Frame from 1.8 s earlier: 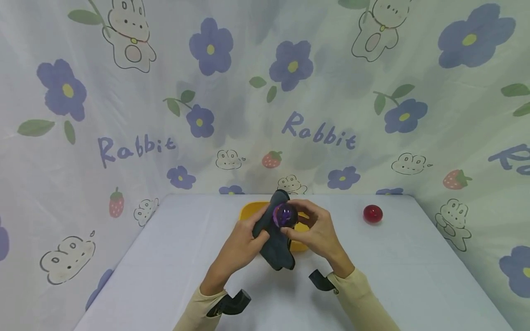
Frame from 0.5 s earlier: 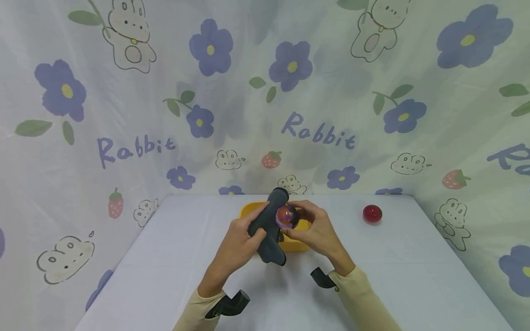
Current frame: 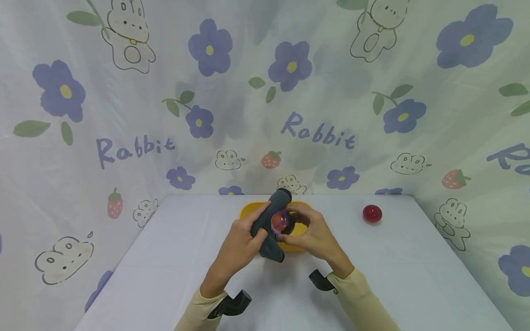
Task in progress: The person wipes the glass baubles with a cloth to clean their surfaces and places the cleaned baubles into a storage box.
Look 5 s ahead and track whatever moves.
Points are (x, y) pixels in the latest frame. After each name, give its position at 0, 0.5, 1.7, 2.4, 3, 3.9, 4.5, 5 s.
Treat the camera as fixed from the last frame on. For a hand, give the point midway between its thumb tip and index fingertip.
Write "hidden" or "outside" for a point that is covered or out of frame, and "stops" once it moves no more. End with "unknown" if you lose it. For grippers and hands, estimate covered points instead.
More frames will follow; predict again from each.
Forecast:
purple glass bauble: (282, 222) (281, 225) (290, 212) (291, 216) (284, 223) (285, 220) (290, 214) (291, 217)
right hand: (271, 226) (270, 226) (281, 214) (281, 218) (275, 226) (275, 222) (280, 217) (281, 217)

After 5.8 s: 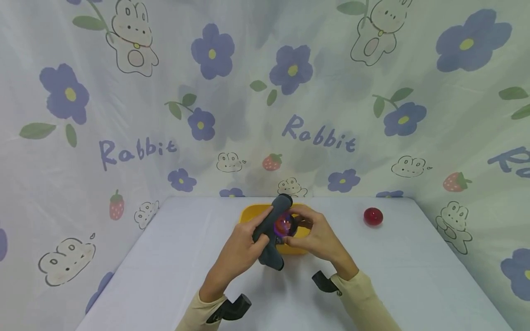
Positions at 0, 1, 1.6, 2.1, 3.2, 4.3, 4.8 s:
purple glass bauble: (286, 226) (283, 224) (289, 217) (291, 216) (282, 227) (289, 213) (289, 216)
right hand: (274, 228) (273, 225) (281, 218) (283, 216) (272, 229) (280, 215) (280, 216)

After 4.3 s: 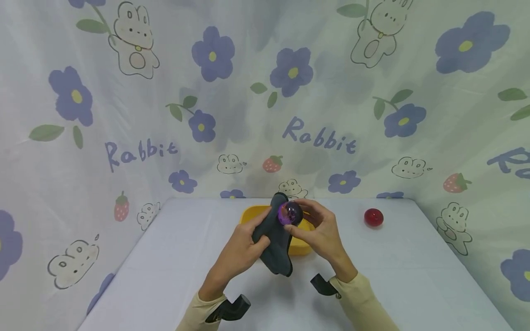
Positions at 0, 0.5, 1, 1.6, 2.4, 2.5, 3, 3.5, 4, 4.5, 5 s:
purple glass bauble: (290, 214) (290, 217) (288, 223) (282, 228) (283, 225) (284, 224) (288, 218) (288, 217) (286, 222) (281, 229) (281, 226)
right hand: (282, 217) (281, 217) (277, 224) (271, 230) (273, 226) (273, 225) (277, 221) (279, 219) (275, 224) (271, 230) (272, 228)

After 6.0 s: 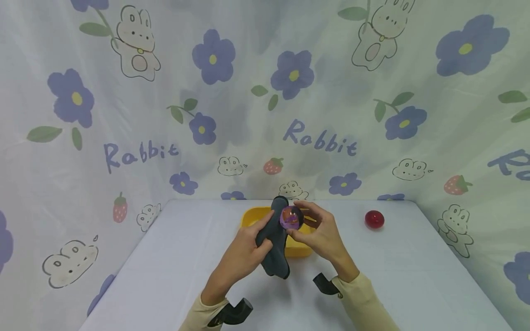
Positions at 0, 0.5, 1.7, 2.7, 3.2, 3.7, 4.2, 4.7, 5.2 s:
purple glass bauble: (291, 219) (290, 223) (285, 230) (293, 220) (291, 224) (283, 233) (282, 235) (285, 233) (287, 233)
dark gray cleaning cloth: (274, 238) (271, 236) (269, 237) (274, 239) (273, 237) (268, 234) (266, 237) (271, 246) (271, 256)
right hand: (283, 219) (279, 225) (275, 232) (281, 223) (281, 226) (273, 234) (271, 238) (275, 236) (277, 235)

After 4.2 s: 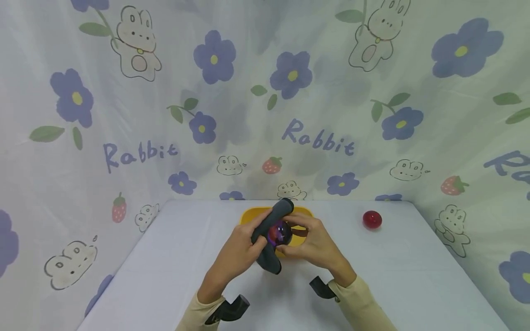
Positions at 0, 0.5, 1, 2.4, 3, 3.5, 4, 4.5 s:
purple glass bauble: (280, 234) (283, 231) (285, 231) (294, 209) (283, 208) (270, 210) (263, 216) (259, 223)
dark gray cleaning cloth: (264, 235) (269, 244) (269, 254) (252, 282) (245, 292) stops
left hand: (259, 224) (259, 226) (255, 233) (231, 262) (223, 275) (221, 277) stops
right hand: (269, 236) (272, 234) (275, 233) (285, 212) (273, 210) (261, 212) (254, 218) (249, 225)

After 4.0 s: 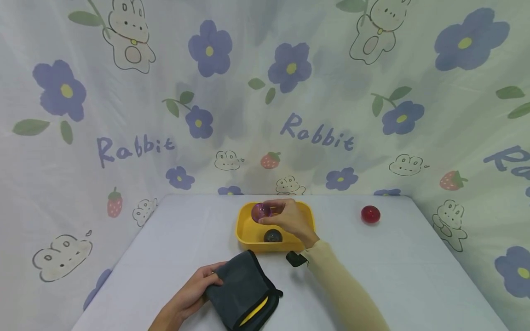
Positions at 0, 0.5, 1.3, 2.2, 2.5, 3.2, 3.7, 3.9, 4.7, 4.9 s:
purple glass bauble: (261, 213) (257, 220) (257, 229) (262, 218) stops
right hand: (252, 214) (247, 221) (246, 230) (268, 207) (300, 199) (362, 200) (366, 211) (366, 213) (363, 220) (358, 221)

